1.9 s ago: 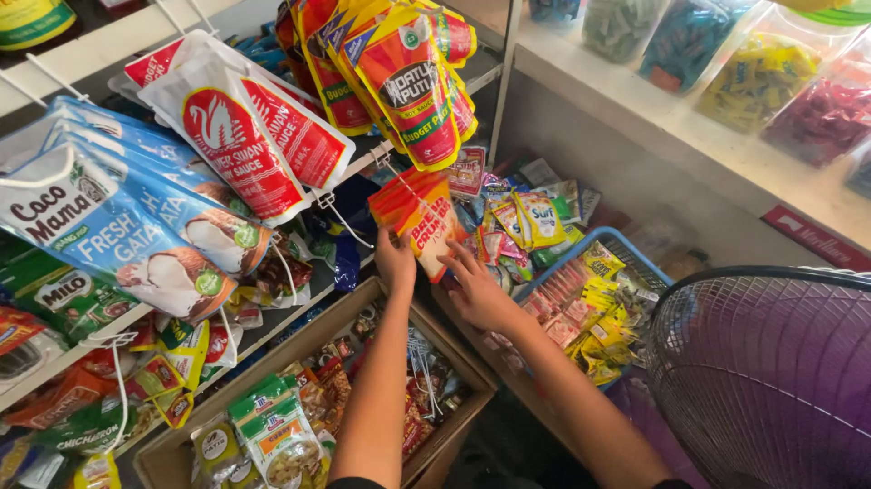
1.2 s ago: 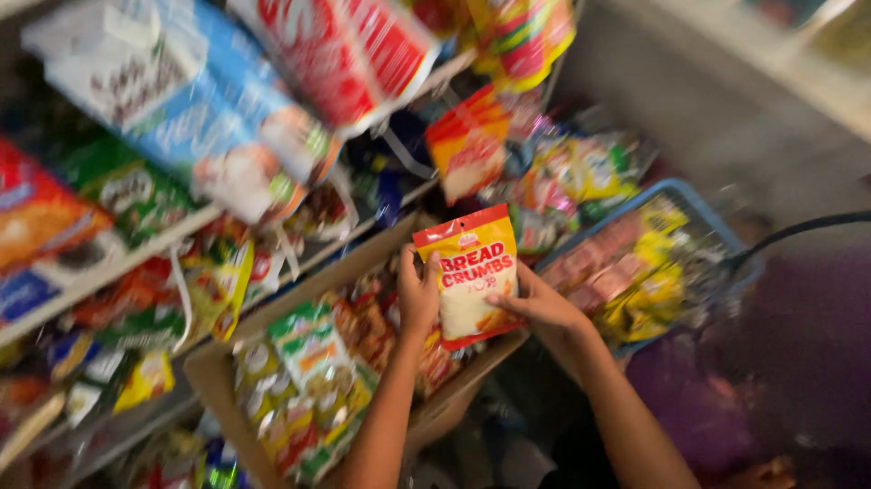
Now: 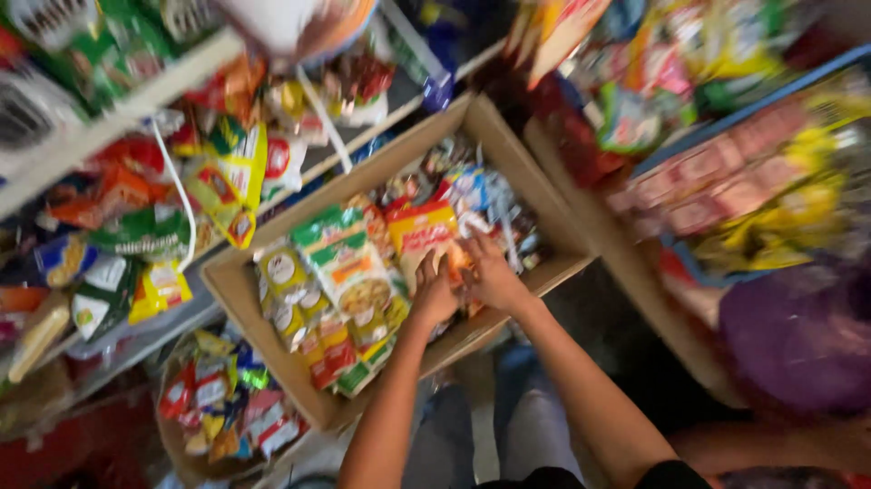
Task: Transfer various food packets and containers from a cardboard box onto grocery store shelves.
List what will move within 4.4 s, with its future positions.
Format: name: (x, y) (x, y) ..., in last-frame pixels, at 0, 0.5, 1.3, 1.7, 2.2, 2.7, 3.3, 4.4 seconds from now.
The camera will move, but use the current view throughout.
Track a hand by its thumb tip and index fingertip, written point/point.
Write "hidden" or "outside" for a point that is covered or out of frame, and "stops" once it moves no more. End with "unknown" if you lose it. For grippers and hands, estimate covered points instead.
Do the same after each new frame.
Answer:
orange bread crumbs packet: (568, 30) (568, 30) outside (601, 115) (455, 221) (409, 239) (409, 257) (409, 257)
orange bread crumbs packet: hidden hidden hidden outside outside outside outside (572, 106)
left hand: (464, 287)/(444, 252) (544, 95)/(504, 47) (541, 38)/(527, 34) (566, 103)/(561, 87) (459, 273)/(435, 251) (435, 317)/(407, 291) (510, 194)/(492, 158) (536, 53)/(524, 57)
right hand: (462, 273)/(457, 239) (605, 99)/(621, 24) (607, 100)/(595, 32) (605, 94)/(650, 22) (474, 233)/(477, 223) (437, 296)/(419, 270) (593, 114)/(659, 35) (610, 107)/(621, 99)

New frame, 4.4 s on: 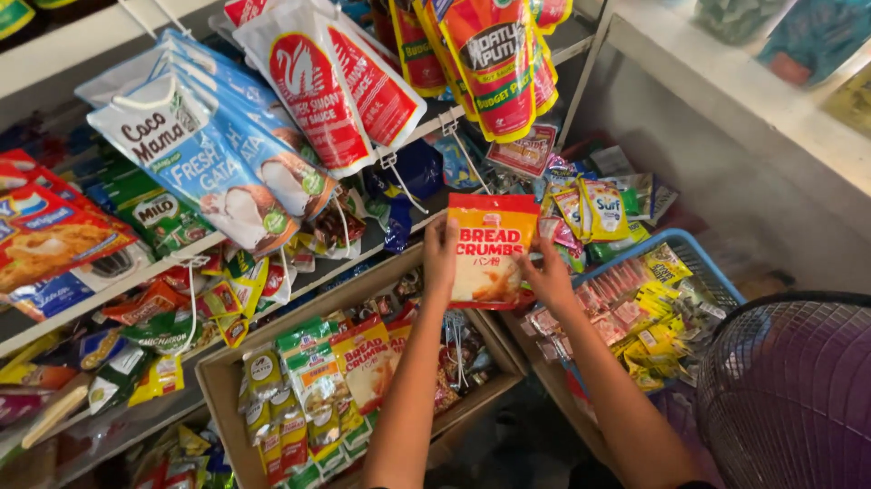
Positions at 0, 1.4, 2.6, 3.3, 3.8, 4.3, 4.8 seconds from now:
orange bread crumbs packet: (490, 251) (370, 340) (384, 326) (384, 326) hidden hidden hidden
orange bread crumbs packet: hidden (497, 203) (517, 228) (440, 329) (395, 326) stops
left hand: (455, 219)/(451, 218) (391, 423)/(375, 390) (519, 247)/(510, 225) (416, 346)/(412, 332) (395, 409)/(374, 379) (372, 375)/(342, 356) (128, 306)/(118, 287)
right hand: (515, 254)/(524, 248) (387, 414)/(373, 385) (535, 256)/(519, 209) (449, 353)/(452, 328) (403, 383)/(391, 353) (355, 369)/(338, 343) (232, 256)/(225, 211)

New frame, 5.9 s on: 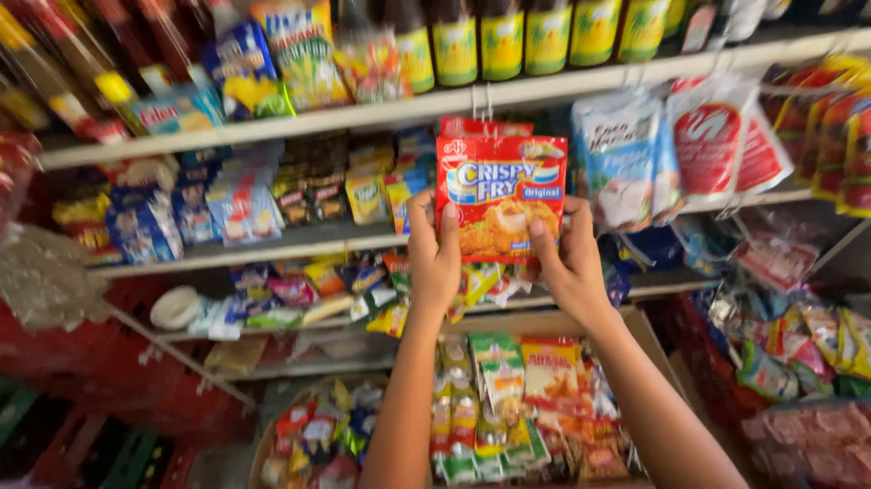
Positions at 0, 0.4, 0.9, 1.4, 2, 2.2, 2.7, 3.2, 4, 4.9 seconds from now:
red Crispy Fry packet: (501, 197) (501, 361) (494, 366) (490, 353) (469, 374) (469, 374) (469, 374) (469, 374) hidden hidden
red Crispy Fry packet: (483, 128) (483, 128) (483, 128) (483, 128) (483, 128) (480, 171) (470, 191) (455, 268) (472, 350) (467, 367)
left hand: (447, 205)/(441, 193) (475, 372)/(464, 356) (485, 401)/(472, 380) (496, 400)/(485, 366) (471, 218)/(449, 182) (467, 191)/(434, 167) (444, 193)/(435, 176) (433, 280)/(424, 263) (478, 409)/(473, 373) (545, 265)/(544, 245)
right hand: (534, 224)/(547, 210) (516, 395)/(522, 361) (517, 391)/(530, 360) (494, 389)/(486, 366) (499, 236)/(512, 189) (501, 207)/(533, 174) (505, 216)/(512, 216) (485, 305)/(490, 282) (497, 402)/(483, 365) (571, 279)/(565, 254)

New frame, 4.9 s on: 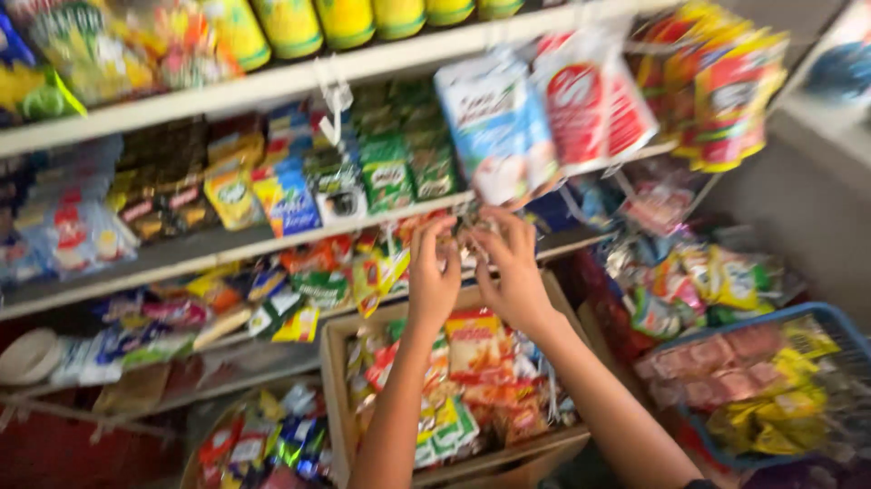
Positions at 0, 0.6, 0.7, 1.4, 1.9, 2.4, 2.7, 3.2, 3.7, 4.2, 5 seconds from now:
blue Coco Mama pouch: (490, 129) (525, 138) (523, 141) (447, 334) (452, 340) (449, 320) stops
blue Coco Mama pouch: hidden (490, 55) (490, 55) (490, 55) (490, 55) (490, 55) (490, 55) (490, 55) (480, 114) (519, 142) (422, 318)
left hand: (453, 244)/(449, 220) (541, 183)/(504, 165) (543, 191)/(502, 169) (456, 357)/(444, 341) (451, 387)/(440, 362) (441, 388)/(426, 358) (434, 329)/(417, 300) (501, 143)/(467, 87) (558, 120)/(547, 44) (523, 164)/(458, 108) (415, 323)/(387, 304)
right hand: (483, 259)/(472, 232) (550, 184)/(554, 167) (554, 190)/(560, 172) (467, 362)/(465, 334) (457, 358)/(460, 345) (443, 365)/(432, 352) (440, 326)/(426, 313) (513, 173)/(527, 139) (512, 146)/(521, 133) (551, 159)/(555, 139) (438, 364)/(443, 305)

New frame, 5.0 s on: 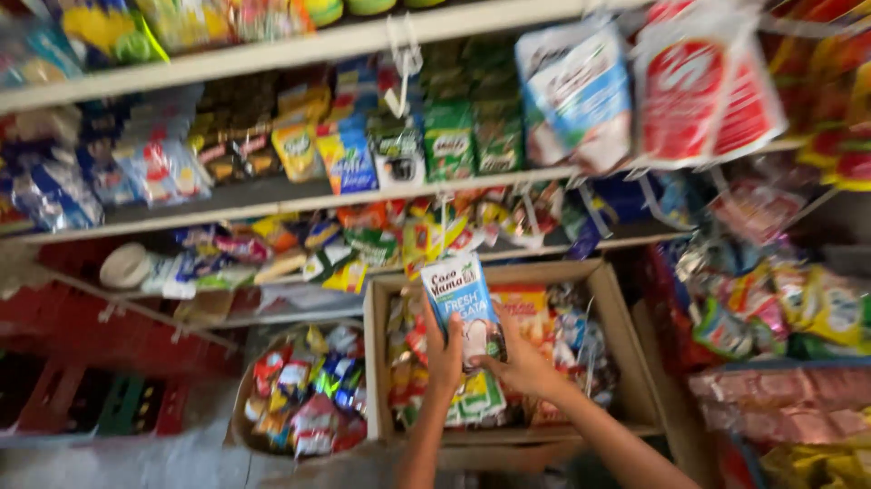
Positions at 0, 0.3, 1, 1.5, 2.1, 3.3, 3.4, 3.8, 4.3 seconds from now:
blue Coco Mama pouch: (463, 310) (469, 355) (471, 311) (487, 312) (487, 312) (487, 312) (487, 312) (487, 312) hidden
blue Coco Mama pouch: (582, 98) hidden hidden hidden (553, 110) (531, 195) (513, 246) (491, 356) (485, 312)
left hand: (455, 315)/(429, 290) (465, 367)/(441, 343) (448, 380)/(438, 350) (461, 323)/(447, 293) (561, 179)/(544, 130) (549, 242)/(525, 195) (522, 278)/(504, 240) (484, 368)/(469, 348) (472, 372)/(463, 344)
right hand: (474, 362)/(487, 301) (471, 387)/(482, 343) (457, 366)/(449, 335) (470, 321)/(458, 303) (557, 171)/(603, 123) (567, 269)/(605, 201) (544, 311)/(562, 245) (493, 375)/(505, 339) (478, 344)/(480, 315)

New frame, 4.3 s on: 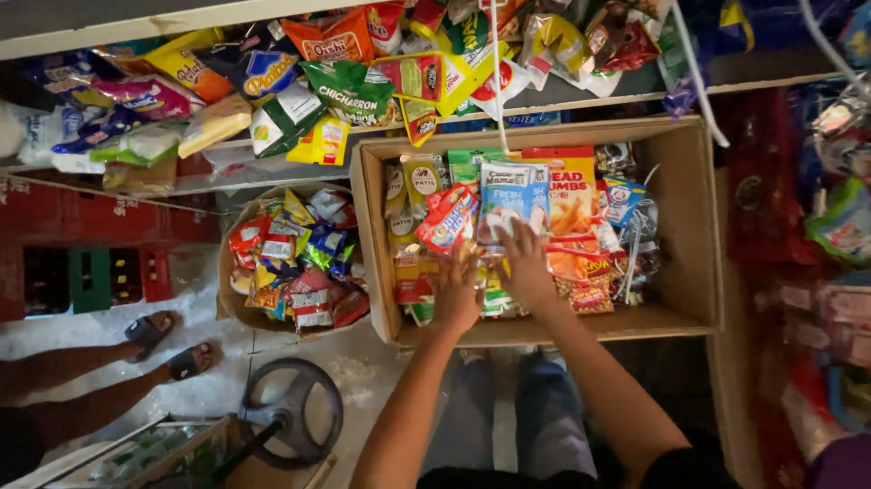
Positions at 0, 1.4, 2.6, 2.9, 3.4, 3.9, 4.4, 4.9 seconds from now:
blue Coco Mama pouch: hidden hidden outside (528, 208) (496, 255) (489, 189) stops
left hand: (483, 291)/(474, 254) (850, 118)/outside unknown
right hand: (496, 259)/(505, 220) outside unknown

